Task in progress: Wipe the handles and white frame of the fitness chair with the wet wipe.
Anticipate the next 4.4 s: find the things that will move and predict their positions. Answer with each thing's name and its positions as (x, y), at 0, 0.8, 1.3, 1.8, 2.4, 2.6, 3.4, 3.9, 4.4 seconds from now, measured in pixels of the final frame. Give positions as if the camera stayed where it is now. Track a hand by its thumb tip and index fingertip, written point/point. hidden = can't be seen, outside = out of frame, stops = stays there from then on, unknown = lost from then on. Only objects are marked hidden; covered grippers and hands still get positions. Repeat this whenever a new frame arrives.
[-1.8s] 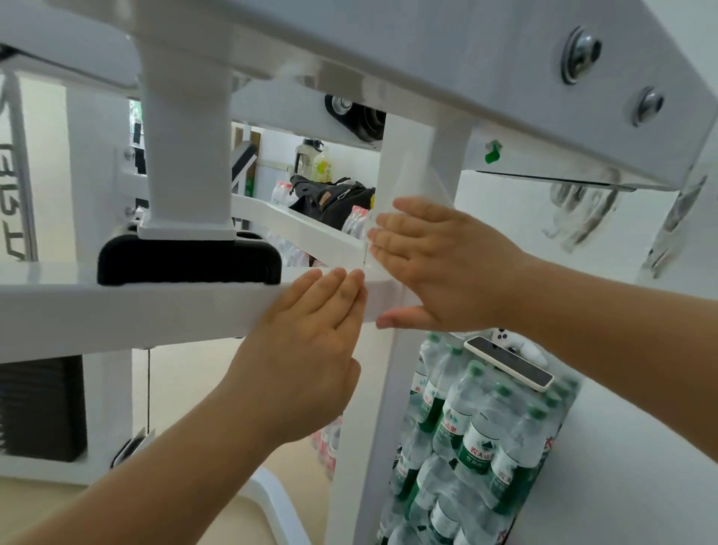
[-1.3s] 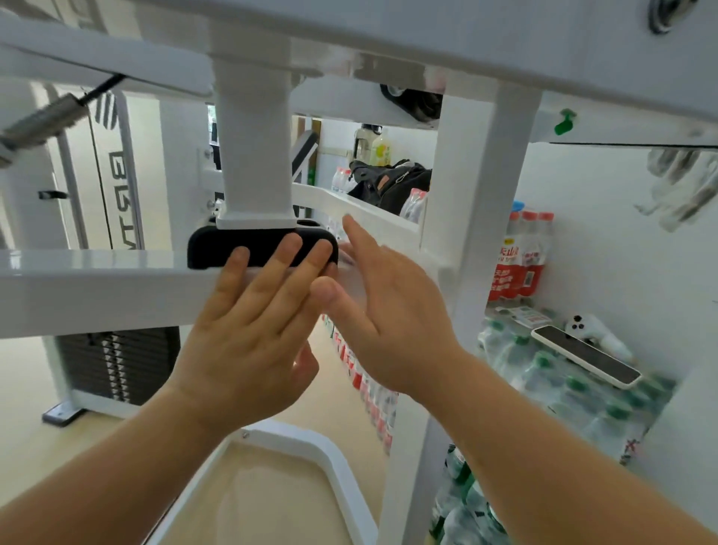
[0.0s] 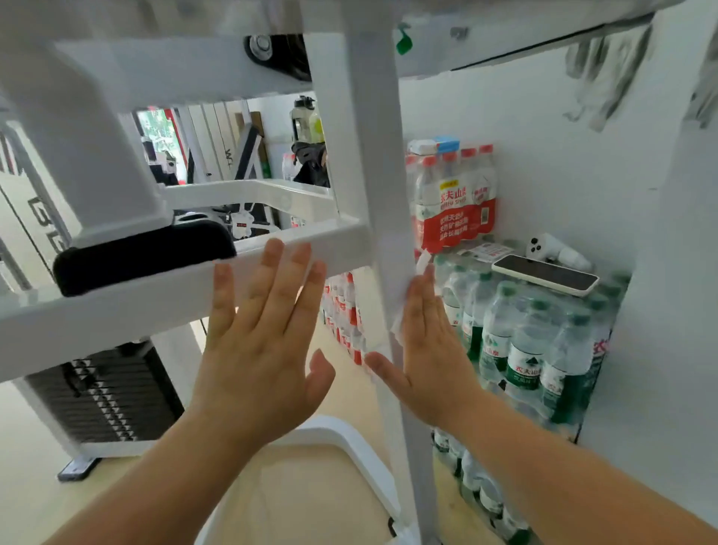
white wet wipe: (417, 275) (431, 402) (451, 514) (450, 533) (439, 482) (435, 460) (406, 426) (356, 312) (342, 305)
left hand: (312, 342)/(306, 254) (393, 397)/(414, 360) (412, 510)/(446, 484) (410, 525)/(442, 498) (407, 508)/(426, 472) (386, 512)/(405, 465) (385, 478)/(396, 429) (392, 481)/(389, 424) (396, 482)/(387, 424)
right hand: (364, 348)/(416, 275) (382, 425)/(425, 400) (434, 509)/(450, 513) (440, 518)/(447, 535) (449, 483)/(420, 461) (443, 482)/(430, 443) (376, 474)/(402, 423) (369, 389)/(357, 319) (356, 385)/(348, 306)

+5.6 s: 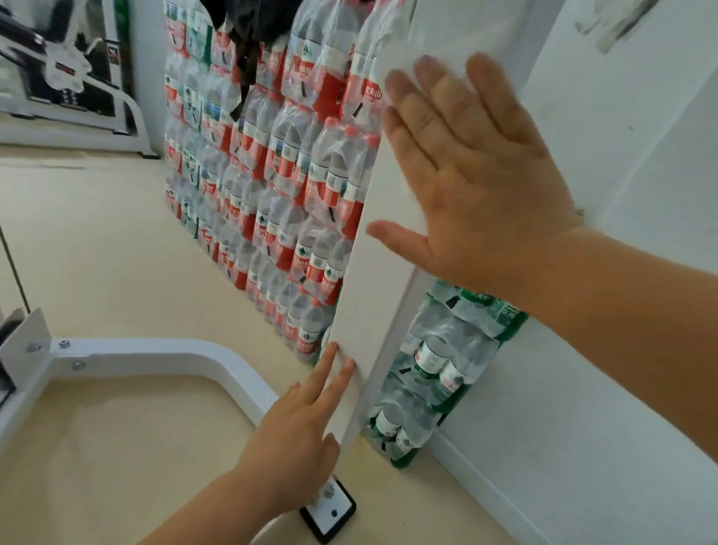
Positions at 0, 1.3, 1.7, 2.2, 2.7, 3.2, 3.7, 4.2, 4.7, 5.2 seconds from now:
white wet wipe: (421, 62) (250, 489) (227, 530) (295, 459) (297, 463) (241, 496) (194, 544) outside outside outside
left hand: (336, 427)/(356, 355) outside outside outside outside outside (132, 543)/outside outside/(75, 542) outside outside
right hand: (370, 222)/(393, 97) outside/(246, 478) outside/(242, 491) (251, 518)/(285, 466) (250, 512)/(285, 465) outside/(226, 511) outside outside outside outside

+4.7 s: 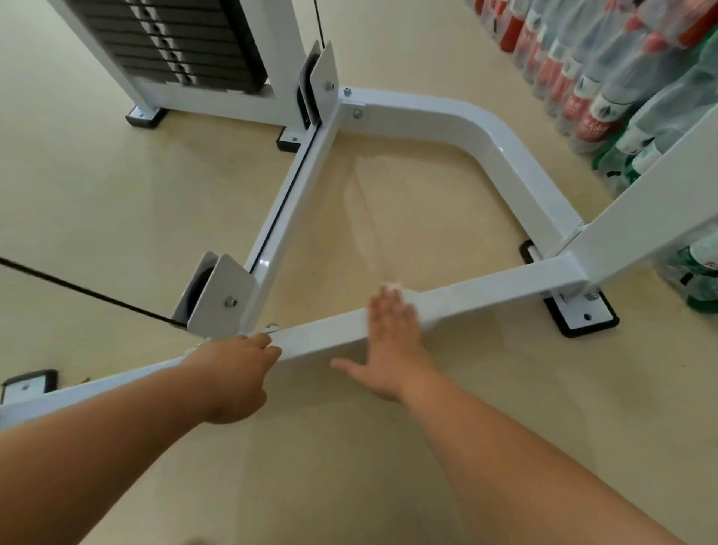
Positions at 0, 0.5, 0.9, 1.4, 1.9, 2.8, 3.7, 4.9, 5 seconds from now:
white wet wipe: (402, 299) (330, 327) (294, 335) (234, 360) (151, 377) (118, 387) (188, 361) (338, 328) (338, 334)
left hand: (259, 385)/(277, 354) (334, 390)/(342, 313) (290, 415)/(300, 338) (235, 444)/(235, 358) (189, 431)/(145, 368) (168, 431)/(108, 376) (220, 426)/(186, 354) (330, 371)/(355, 318) (321, 366)/(349, 320)
right hand: (334, 358)/(375, 294) (374, 382)/(391, 308) (374, 395)/(389, 311) (370, 387)/(389, 310) (293, 417)/(279, 341) (228, 449)/(225, 365) (293, 401)/(301, 323) (351, 337)/(356, 331) (353, 345)/(352, 336)

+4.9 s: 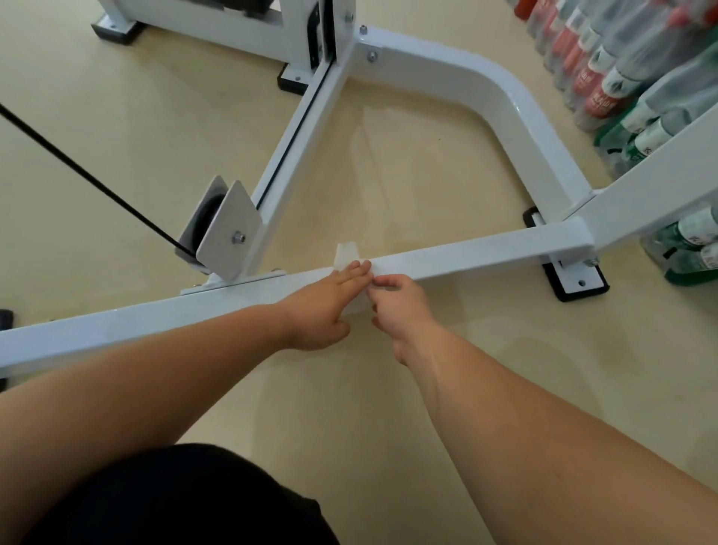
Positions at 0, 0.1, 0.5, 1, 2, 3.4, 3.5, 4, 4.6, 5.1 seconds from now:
white wet wipe: (351, 275) (351, 281) (400, 280) outside hidden hidden hidden hidden hidden hidden
left hand: (341, 318)/(369, 266) (333, 313)/(363, 268) (383, 248)/(376, 199) outside unknown
right hand: (365, 285)/(369, 280) (366, 294)/(364, 286) (409, 260)/(414, 243) outside unknown

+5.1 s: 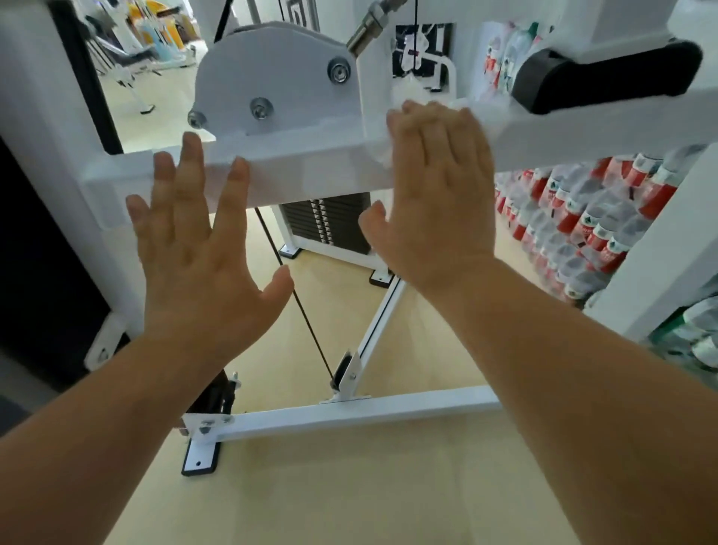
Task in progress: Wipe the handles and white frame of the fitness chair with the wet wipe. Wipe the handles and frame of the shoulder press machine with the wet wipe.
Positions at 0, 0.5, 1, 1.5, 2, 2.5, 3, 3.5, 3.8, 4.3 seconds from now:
white wet wipe: (421, 110) (100, 145) (399, 154) (623, 101) outside (454, 131) (104, 178) (146, 383) hidden hidden
left hand: (282, 265)/(229, 153) (146, 295)/(82, 204) (281, 276)/(259, 163) (447, 251)/(454, 130) (498, 245)/(551, 130) (302, 261)/(274, 143) (137, 300)/(59, 190) (19, 482)/(92, 449) unknown
right hand: (384, 197)/(405, 118) (154, 241)/(80, 160) (374, 239)/(354, 164) (502, 217)/(595, 107) (625, 180)/outside (409, 238)/(422, 144) (146, 279)/(86, 216) (278, 512)/(141, 394) unknown

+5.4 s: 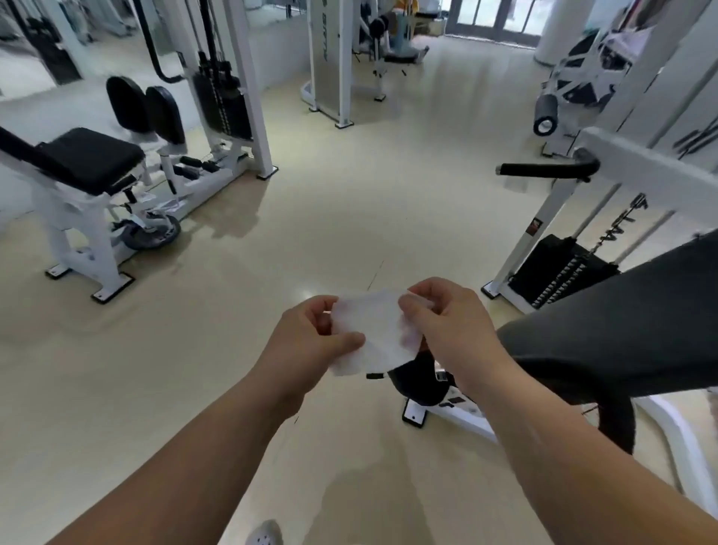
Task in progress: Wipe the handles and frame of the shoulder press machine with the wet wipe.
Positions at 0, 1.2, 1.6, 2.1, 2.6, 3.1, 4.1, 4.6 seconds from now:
white wet wipe: (376, 331) (427, 146) (465, 138) (523, 160) (526, 170) (523, 170) (557, 161) (576, 155)
left hand: (362, 338)/(357, 311) (415, 133)/(416, 135) (459, 129)/(456, 127) (514, 152)/(508, 151) (508, 162)/(501, 163) (502, 166)/(499, 163) (523, 153)/(530, 156) (563, 149)/(605, 136)
right hand: (407, 297)/(404, 306) (450, 150)/(447, 148) (484, 144)/(481, 139) (549, 163)/(550, 161) (491, 181)/(527, 166) (484, 182)/(520, 164) (537, 154)/(588, 162) (545, 143)/(588, 158)

